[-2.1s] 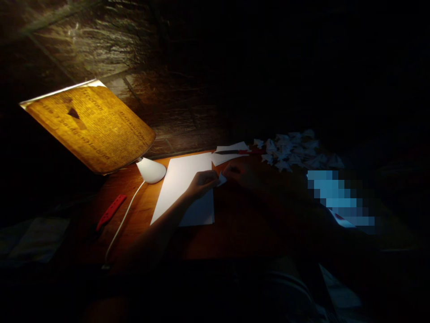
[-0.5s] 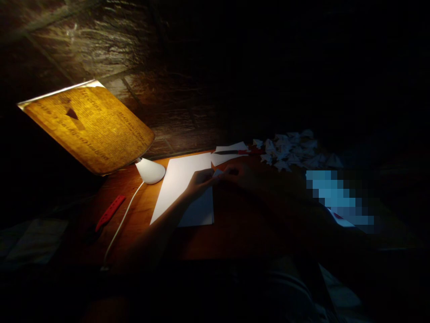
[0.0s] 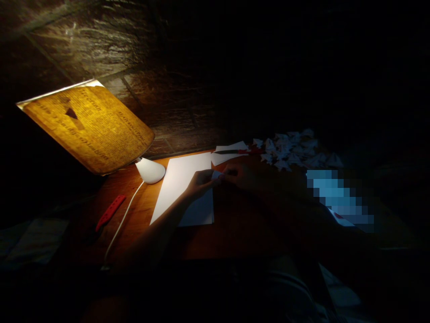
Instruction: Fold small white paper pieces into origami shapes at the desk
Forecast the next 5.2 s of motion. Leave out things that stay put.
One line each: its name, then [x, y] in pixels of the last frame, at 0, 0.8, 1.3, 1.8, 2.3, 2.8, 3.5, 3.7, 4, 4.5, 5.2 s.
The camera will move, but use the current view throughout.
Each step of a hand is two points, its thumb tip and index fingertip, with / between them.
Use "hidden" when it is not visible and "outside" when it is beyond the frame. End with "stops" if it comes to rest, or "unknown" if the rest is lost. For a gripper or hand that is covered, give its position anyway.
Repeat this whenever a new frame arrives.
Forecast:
left hand: [223, 181]/[219, 182] [214, 170]/[215, 171] [214, 172]/[214, 172] [219, 181]/[216, 171] [216, 174]/[212, 171] [216, 174]/[215, 173] [219, 177]/[214, 169] [219, 177]/[212, 169] [219, 176]/[215, 169] [221, 177]/[212, 181] [223, 181]/[218, 183]
right hand: [219, 177]/[223, 180] [219, 174]/[220, 173] [221, 176]/[218, 171] [222, 170]/[221, 172] [220, 169]/[220, 173] [222, 169]/[222, 169] [222, 174]/[219, 169] [221, 175]/[218, 172] [222, 171]/[223, 175] [222, 170]/[225, 175] [220, 174]/[224, 179]

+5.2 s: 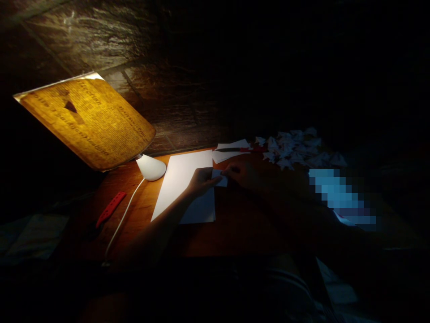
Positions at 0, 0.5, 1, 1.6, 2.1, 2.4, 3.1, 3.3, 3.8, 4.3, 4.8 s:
small white folded paper: [220, 178] [219, 175] [219, 168] [218, 170] [218, 179] [220, 177] stops
left hand: [225, 179]/[220, 180] [223, 177]/[220, 180] [217, 170]/[212, 180] [219, 175]/[216, 173] [221, 173]/[217, 175] [219, 172]/[218, 164] [220, 172]/[216, 171] stops
right hand: [222, 172]/[226, 177] [220, 171]/[226, 178] [219, 175]/[226, 179] [220, 182]/[222, 181] [222, 177]/[226, 178] [224, 173]/[225, 171] [227, 176]/[220, 170] stops

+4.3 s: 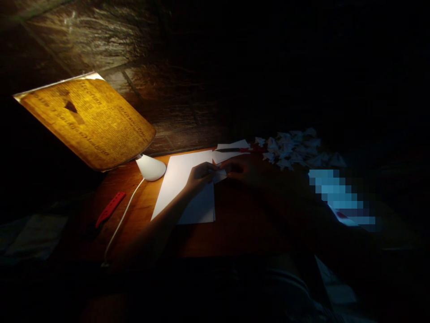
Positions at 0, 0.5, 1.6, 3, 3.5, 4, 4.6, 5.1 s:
left hand: [221, 173]/[217, 171] [220, 173]/[217, 171] [220, 174]/[215, 173] [221, 177]/[214, 178] [221, 179]/[217, 179] [224, 179]/[217, 181] stops
right hand: [227, 176]/[221, 170] [227, 176]/[220, 171] [224, 174]/[222, 172] [220, 174]/[221, 173] [219, 173]/[220, 173] [218, 171]/[220, 174] [219, 173]/[224, 172] [219, 175]/[220, 172]

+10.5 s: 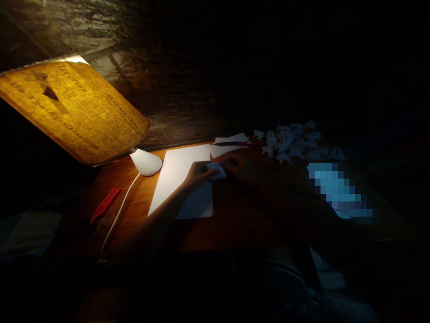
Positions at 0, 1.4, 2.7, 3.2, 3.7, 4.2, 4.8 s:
right hand: [219, 162]/[224, 167] [217, 165]/[224, 169] [219, 171]/[221, 168] [219, 169]/[219, 167] [225, 170]/[220, 171] [223, 171]/[221, 172] [215, 173]/[225, 174]

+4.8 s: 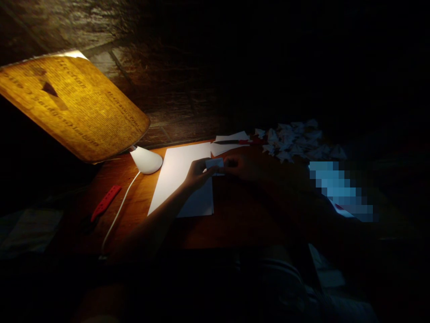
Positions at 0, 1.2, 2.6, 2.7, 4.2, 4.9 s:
small white folded paper: [215, 166] [216, 170] [213, 177] [215, 173] stops

